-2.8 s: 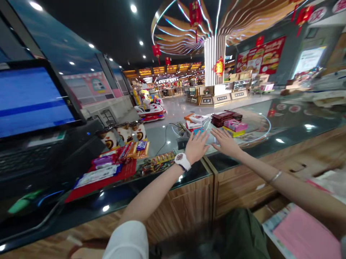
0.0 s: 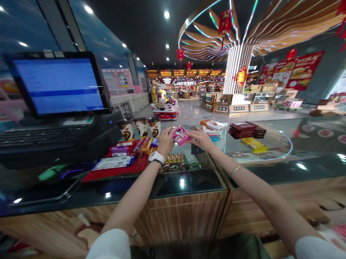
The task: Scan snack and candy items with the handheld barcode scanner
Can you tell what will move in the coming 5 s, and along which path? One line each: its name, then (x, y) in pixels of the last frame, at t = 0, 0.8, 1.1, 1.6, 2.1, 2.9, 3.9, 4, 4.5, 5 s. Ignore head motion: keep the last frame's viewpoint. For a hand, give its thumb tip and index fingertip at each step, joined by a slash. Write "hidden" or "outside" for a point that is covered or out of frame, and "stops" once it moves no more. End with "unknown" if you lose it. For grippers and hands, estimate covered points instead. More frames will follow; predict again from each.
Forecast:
pink candy box: (182, 136) (186, 137) (187, 139) (182, 137) (182, 137) (180, 138) (175, 135) stops
handheld barcode scanner: (197, 148) (197, 148) (197, 148) (197, 148) (199, 148) (195, 152) (193, 134) stops
left hand: (173, 139)/(177, 128) (180, 141)/(182, 134) (182, 142)/(185, 136) (176, 141)/(179, 134) (176, 141)/(179, 135) (175, 140)/(178, 134) (172, 138)/(174, 133) stops
right hand: (187, 141)/(183, 133) (192, 141)/(188, 135) (191, 142)/(187, 135) (209, 143)/(198, 136) (207, 146)/(194, 143) (203, 151)/(191, 148) (196, 141)/(198, 142) (194, 142)/(198, 144) (194, 142)/(200, 145) (195, 143)/(192, 136)

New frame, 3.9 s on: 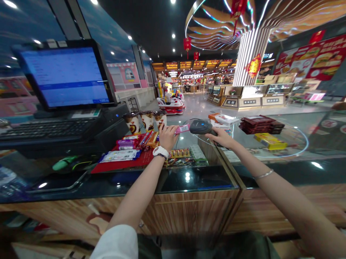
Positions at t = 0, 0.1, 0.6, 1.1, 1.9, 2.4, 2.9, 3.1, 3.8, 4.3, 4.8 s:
pink candy box: (182, 129) (181, 128) (181, 129) (181, 129) (184, 130) (185, 131) (191, 131) (192, 132) (164, 149) (119, 167) (105, 176)
handheld barcode scanner: (201, 127) (200, 128) (199, 128) (199, 128) (205, 142) (204, 144) stops
left hand: (178, 132)/(180, 127) (177, 132)/(178, 127) (176, 133)/(177, 127) (176, 133)/(177, 128) (180, 134)/(181, 129) (181, 135)/(181, 129) (185, 135)/(187, 129) (186, 136)/(188, 129) (160, 158)/(165, 150) (118, 177)/(122, 168) (101, 185)/(108, 173)
right hand: (204, 135)/(206, 136) (202, 137)/(206, 139) (202, 136)/(208, 140) (203, 138)/(200, 130) (212, 142)/(200, 138) (212, 143)/(199, 140) (200, 138)/(195, 126) (198, 139)/(193, 127) (173, 168)/(166, 150) (129, 192)/(126, 169) (109, 197)/(110, 175)

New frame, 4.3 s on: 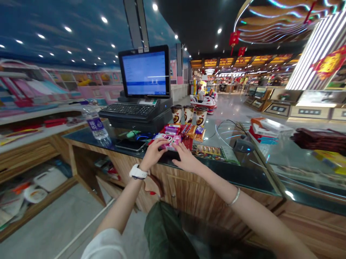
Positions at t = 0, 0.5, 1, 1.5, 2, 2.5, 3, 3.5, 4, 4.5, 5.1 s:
pink candy box: (170, 142) (159, 146) (159, 144) (160, 139) stops
yellow candy box: (331, 159) (331, 159) (331, 159) (331, 159) (331, 159) (331, 159) (331, 159) (332, 149) (328, 150) (331, 156) (329, 165)
left hand: (167, 149)/(171, 143) (154, 151)/(158, 145) (156, 153)/(159, 145) (157, 153)/(160, 143) (177, 148)/(179, 137) (245, 152)/(250, 143) (313, 162)/(319, 155) (332, 162)/(338, 151) (325, 162)/(324, 150) (323, 165)/(333, 160) (314, 175)/(334, 171)
right hand: (173, 162)/(172, 145) (159, 161)/(159, 146) (160, 160)/(161, 147) (160, 159)/(163, 145) (181, 155)/(180, 139) (252, 150)/(251, 135) (320, 161)/(319, 146) (341, 164)/(345, 148) (331, 163)/(340, 150) (327, 166)/(337, 158) (324, 173)/(335, 168)

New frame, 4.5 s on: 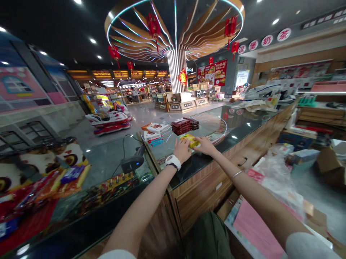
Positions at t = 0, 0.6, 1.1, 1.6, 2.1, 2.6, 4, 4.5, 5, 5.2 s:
yellow candy box: (190, 141) (190, 150) (163, 148) (125, 153) (112, 159) (118, 158) (109, 158) (109, 159) (107, 159) (106, 160)
handheld barcode scanner: (132, 163) (132, 163) (132, 163) (132, 163) (132, 163) (132, 163) (141, 165) (135, 145) (131, 148) (127, 153)
left hand: (189, 150)/(191, 144) (185, 163)/(191, 153) (155, 159)/(163, 150) (116, 164)/(123, 155) (105, 168)/(111, 158) (110, 167)/(111, 157) (102, 167)/(102, 159) (101, 167)/(101, 159) (100, 167)/(100, 160) (99, 168)/(99, 161)
right hand: (192, 148)/(194, 140) (191, 156)/(193, 149) (168, 156)/(168, 146) (129, 162)/(127, 150) (122, 167)/(114, 154) (128, 157)/(121, 151) (150, 161)/(135, 163) (135, 157)/(135, 149) (131, 158)/(139, 158) (131, 162)/(137, 161)

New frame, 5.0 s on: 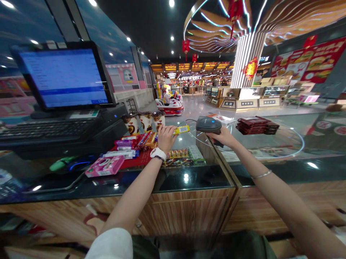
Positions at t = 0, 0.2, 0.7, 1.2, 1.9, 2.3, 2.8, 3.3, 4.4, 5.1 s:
yellow candy box: (182, 129) (181, 130) (179, 130) (180, 130) (182, 131) (185, 133) (186, 133) (191, 134) (120, 156) (111, 166)
handheld barcode scanner: (209, 126) (202, 129) (201, 130) (200, 130) (202, 141) (203, 147) (204, 150) stops
left hand: (177, 134)/(178, 129) (176, 134)/(177, 129) (174, 134)/(175, 129) (175, 134)/(176, 129) (177, 135)/(179, 130) (180, 136)/(181, 131) (181, 136)/(183, 131) (185, 138)/(187, 132) (101, 175)/(103, 162) (91, 183)/(91, 169)
right hand: (205, 134)/(208, 137) (202, 138)/(205, 139) (201, 138)/(202, 137) (201, 139)/(201, 136) (205, 143)/(197, 138) (207, 146)/(198, 144) (209, 139)/(200, 130) (199, 139)/(196, 132) (127, 165)/(120, 162) (113, 173)/(106, 170)

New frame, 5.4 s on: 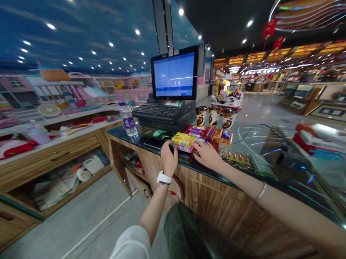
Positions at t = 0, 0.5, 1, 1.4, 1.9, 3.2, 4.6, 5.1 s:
left hand: (174, 148)/(173, 141) (177, 152)/(178, 146) (177, 152)/(178, 144) (182, 153)/(182, 143) (228, 148)/(228, 135) outside outside outside
right hand: (195, 154)/(189, 145) (184, 163)/(185, 152) (180, 159)/(185, 150) (190, 160)/(190, 147) (237, 149)/(234, 135) outside outside outside

